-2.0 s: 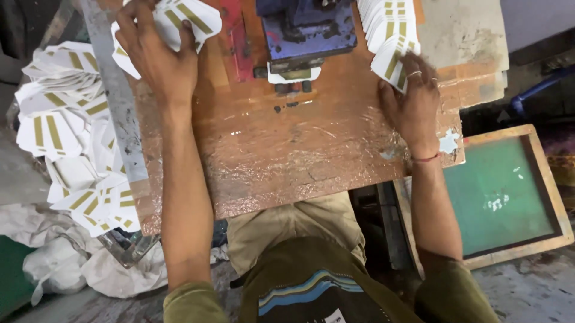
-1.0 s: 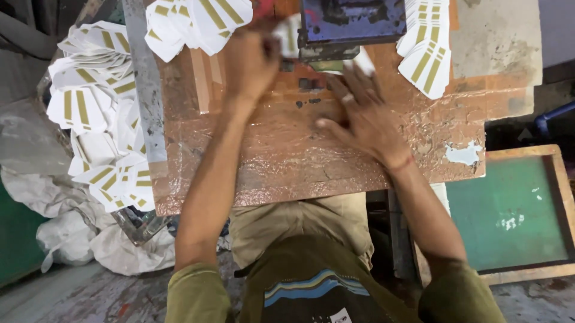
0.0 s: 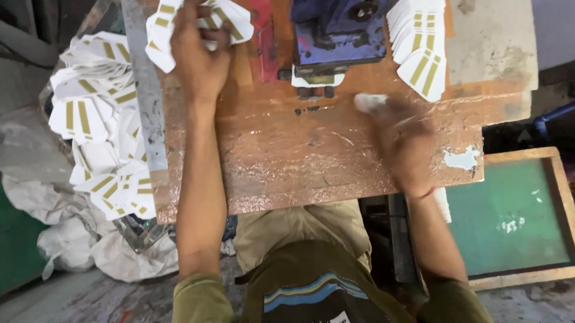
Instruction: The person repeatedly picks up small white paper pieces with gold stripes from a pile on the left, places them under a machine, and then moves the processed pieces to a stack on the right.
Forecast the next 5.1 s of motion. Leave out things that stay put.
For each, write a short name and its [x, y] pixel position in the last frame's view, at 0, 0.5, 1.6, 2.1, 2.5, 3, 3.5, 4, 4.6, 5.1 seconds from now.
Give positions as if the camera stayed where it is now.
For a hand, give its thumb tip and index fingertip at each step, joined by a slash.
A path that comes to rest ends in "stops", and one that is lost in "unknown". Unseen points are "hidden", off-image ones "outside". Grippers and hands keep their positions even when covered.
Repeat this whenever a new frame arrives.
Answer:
white paper piece with gold stripes: [229, 20] [210, 27] hidden hidden hidden hidden hidden hidden hidden hidden
white paper piece with gold stripes: [318, 76] [318, 76] [228, 12] [212, 23] [212, 23] hidden hidden hidden hidden hidden
white paper piece with gold stripes: [371, 102] [348, 107] [311, 78] [311, 78] [275, 41] [212, 20] [220, 19] [210, 27] hidden hidden
white paper piece with gold stripes: [422, 74] [422, 74] [408, 74] [336, 113] [334, 71] [308, 74] [308, 74] [308, 74] [219, 24] [218, 19]
white paper piece with gold stripes: hidden hidden hidden [412, 78] [412, 78] [412, 78] [384, 87] [341, 108] [312, 77] [309, 78]
white paper piece with gold stripes: hidden hidden hidden hidden hidden hidden [409, 54] [409, 54] [409, 54] [398, 63]
left hand: [224, 26]/outside [280, 71]/[283, 40] [202, 20]/[198, 6] [271, 64]/[270, 28] [254, 45]/[262, 39] [192, 20]/outside [212, 32]/outside [280, 70]/[282, 43] [200, 22]/outside [204, 22]/outside
right hand: [375, 114]/[369, 102] [325, 174]/[334, 130] [408, 92]/[413, 80] [325, 166]/[330, 136] [312, 125]/[320, 81] [317, 142]/[318, 106] [414, 111]/[423, 101] [320, 172]/[331, 128] [289, 139]/[294, 99] [396, 78]/[402, 64]

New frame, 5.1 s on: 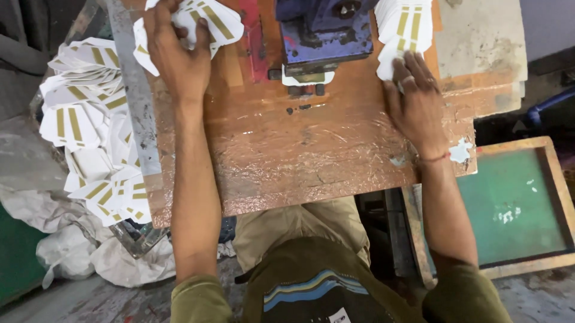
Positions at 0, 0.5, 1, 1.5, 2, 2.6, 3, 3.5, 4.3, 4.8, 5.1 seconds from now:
white paper piece with gold stripes: [308, 76] [308, 76] [252, 21] [212, 25] [216, 19] [209, 29] hidden hidden hidden hidden hidden
white paper piece with gold stripes: [395, 63] [336, 116] [320, 73] [306, 76] [306, 76] [306, 75] [212, 16] [213, 18] [202, 10] stops
white paper piece with gold stripes: hidden [403, 79] [403, 79] [403, 79] [371, 98] [354, 75] [311, 72] [310, 73] [310, 73] [268, 35] [264, 47]
white paper piece with gold stripes: hidden hidden hidden hidden [406, 74] [406, 74] [406, 74] [404, 70] [343, 123] stops
left hand: [201, 25]/[181, 2] [268, 68]/[270, 37] [226, 30]/[228, 14] [193, 24]/outside [205, 23]/outside [274, 68]/[276, 49] [189, 26]/outside [199, 20]/outside [276, 55]/[275, 24] [254, 38]/[255, 28] [257, 52]/[248, 43]
right hand: [393, 78]/[399, 63] [324, 154]/[331, 127] [303, 125]/[306, 78] [344, 125]/[347, 104] [379, 120]/[377, 116] [322, 140]/[333, 92] [289, 130]/[292, 94] [401, 92]/[405, 73] [343, 138]/[347, 133] [338, 144]/[343, 138] [338, 143]/[343, 137]

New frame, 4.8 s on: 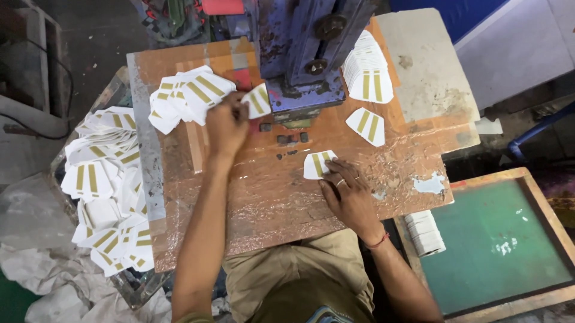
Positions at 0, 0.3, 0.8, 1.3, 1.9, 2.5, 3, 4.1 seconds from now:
white paper piece with gold stripes: [257, 101] [254, 111] [238, 92] [223, 96] [221, 98] [221, 98] [221, 91] [218, 96]
white paper piece with gold stripes: [320, 165] [319, 166] [322, 162] [321, 119] [331, 149] [312, 129] [312, 123] [295, 132]
left hand: [246, 105]/[247, 97] [249, 114]/[242, 108] [224, 96]/[226, 88] [211, 92]/[212, 89] [208, 96]/[207, 90] [210, 99]/[208, 91] [208, 91]/[202, 81] [206, 95]/[203, 89]
right hand: [322, 184]/[326, 178] [322, 183]/[326, 177] [320, 190]/[325, 177] [291, 172]/[295, 135] [320, 196]/[325, 168] [282, 180]/[287, 139] [285, 176]/[291, 134] [276, 187]/[278, 149]

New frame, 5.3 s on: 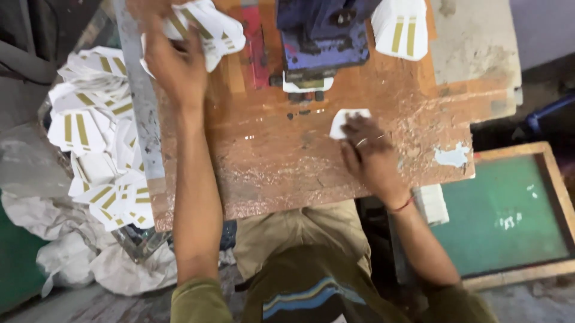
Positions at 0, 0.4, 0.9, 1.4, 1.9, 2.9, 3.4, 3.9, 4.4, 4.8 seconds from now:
white paper piece with gold stripes: [198, 22] [174, 22] hidden hidden hidden hidden hidden hidden hidden hidden
white paper piece with gold stripes: [307, 83] [307, 83] [223, 21] [222, 26] [207, 20] hidden hidden hidden hidden hidden
white paper piece with gold stripes: [349, 124] [332, 121] [315, 74] [309, 79] [309, 79] [211, 25] [225, 30] [206, 29] hidden hidden
white paper piece with gold stripes: [402, 39] [402, 39] [402, 39] [405, 34] [341, 116] [306, 80] [306, 80] [306, 80] [224, 28] [221, 26]
white paper piece with gold stripes: hidden hidden hidden hidden [396, 69] [396, 69] [366, 97] [344, 102] [311, 83] [310, 82]
left hand: [191, 24]/[158, 2] [269, 69]/[265, 39] [198, 20]/outside [214, 41]/[210, 20] [262, 55]/[259, 39] [187, 28]/outside [225, 38]/[212, 10] [277, 68]/[279, 54] [196, 31]/[178, 18] [203, 33]/[184, 9]
right hand: [348, 138]/[347, 126] [315, 178]/[322, 137] [290, 136]/[294, 96] [406, 47]/[423, 5] [340, 139]/[341, 125] [308, 147]/[308, 116] [380, 112]/[379, 108] [323, 163]/[331, 122] [288, 138]/[293, 101] [395, 89]/[402, 75]

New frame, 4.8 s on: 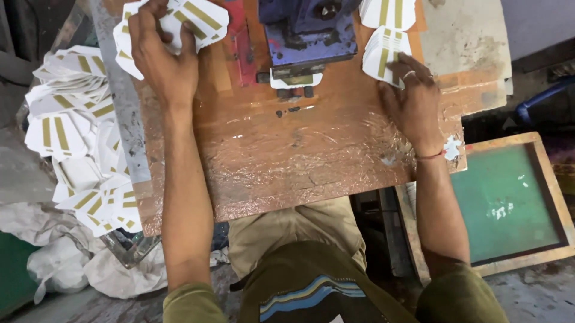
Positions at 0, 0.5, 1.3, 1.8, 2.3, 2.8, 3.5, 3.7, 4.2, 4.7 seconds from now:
white paper piece with gold stripes: [296, 78] [296, 78] [202, 29] [197, 20] [192, 12] hidden hidden hidden hidden hidden
white paper piece with gold stripes: [385, 65] [327, 111] [297, 74] [296, 75] [296, 75] [215, 21] [204, 22] [203, 22] [195, 27] hidden
white paper piece with gold stripes: hidden [391, 63] [391, 63] [384, 57] [325, 111] [302, 74] [295, 78] [295, 78] [295, 78] [207, 27]
white paper piece with gold stripes: hidden hidden hidden hidden [389, 58] [389, 58] [387, 59] [401, 85] [329, 116] [298, 76]
left hand: [183, 28]/[162, 3] [249, 56]/[247, 34] [172, 26]/[143, 5] [181, 27]/outside [252, 56]/[248, 23] [193, 32]/[189, 20] [178, 19]/outside [179, 27]/outside [264, 72]/[264, 44] [180, 30]/[159, 12]
right hand: [385, 82]/[392, 67] [329, 145]/[333, 129] [282, 135]/[284, 96] [386, 73]/[391, 63] [323, 156]/[325, 127] [289, 133]/[292, 90] [387, 76]/[393, 65] [399, 93]/[402, 85] [313, 178]/[321, 136] [281, 135]/[287, 103]

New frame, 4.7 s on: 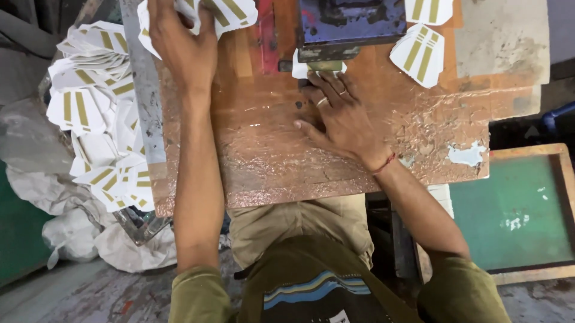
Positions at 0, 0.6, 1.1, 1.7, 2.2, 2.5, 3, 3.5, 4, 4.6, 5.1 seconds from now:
white paper piece with gold stripes: [229, 11] [222, 2] [219, 11] hidden hidden hidden hidden hidden hidden hidden hidden
white paper piece with gold stripes: [319, 66] [315, 66] [315, 66] [231, 7] outside [231, 1] [215, 1] hidden hidden hidden hidden
white paper piece with gold stripes: [418, 58] [412, 46] [348, 114] [318, 60] [315, 64] [315, 64] [315, 64] [231, 5] [229, 0] [220, 5] hidden
white paper piece with gold stripes: hidden hidden [414, 54] [414, 54] [415, 45] [343, 107] [359, 79] [318, 64] [315, 67] [315, 67] [227, 4]
white paper piece with gold stripes: hidden hidden hidden hidden hidden [413, 50] [413, 50] [413, 50] [417, 45] [344, 106] [312, 59]
left hand: [202, 12]/outside [209, 6]/outside [278, 52]/[276, 13] [197, 5]/outside [203, 2]/outside [216, 10]/outside [282, 57]/[290, 48] [210, 5]/outside [199, 1]/outside [278, 52]/[279, 21] [197, 2]/outside
right hand: [297, 125]/[305, 93] [419, 62]/[418, 58] [324, 177]/[334, 134] [295, 121]/[300, 84] [415, 63]/[425, 48] [361, 127]/[358, 118] [329, 148]/[341, 101] [293, 128]/[299, 87] [411, 59]/[420, 45] [325, 172]/[334, 129] [299, 127]/[303, 85]

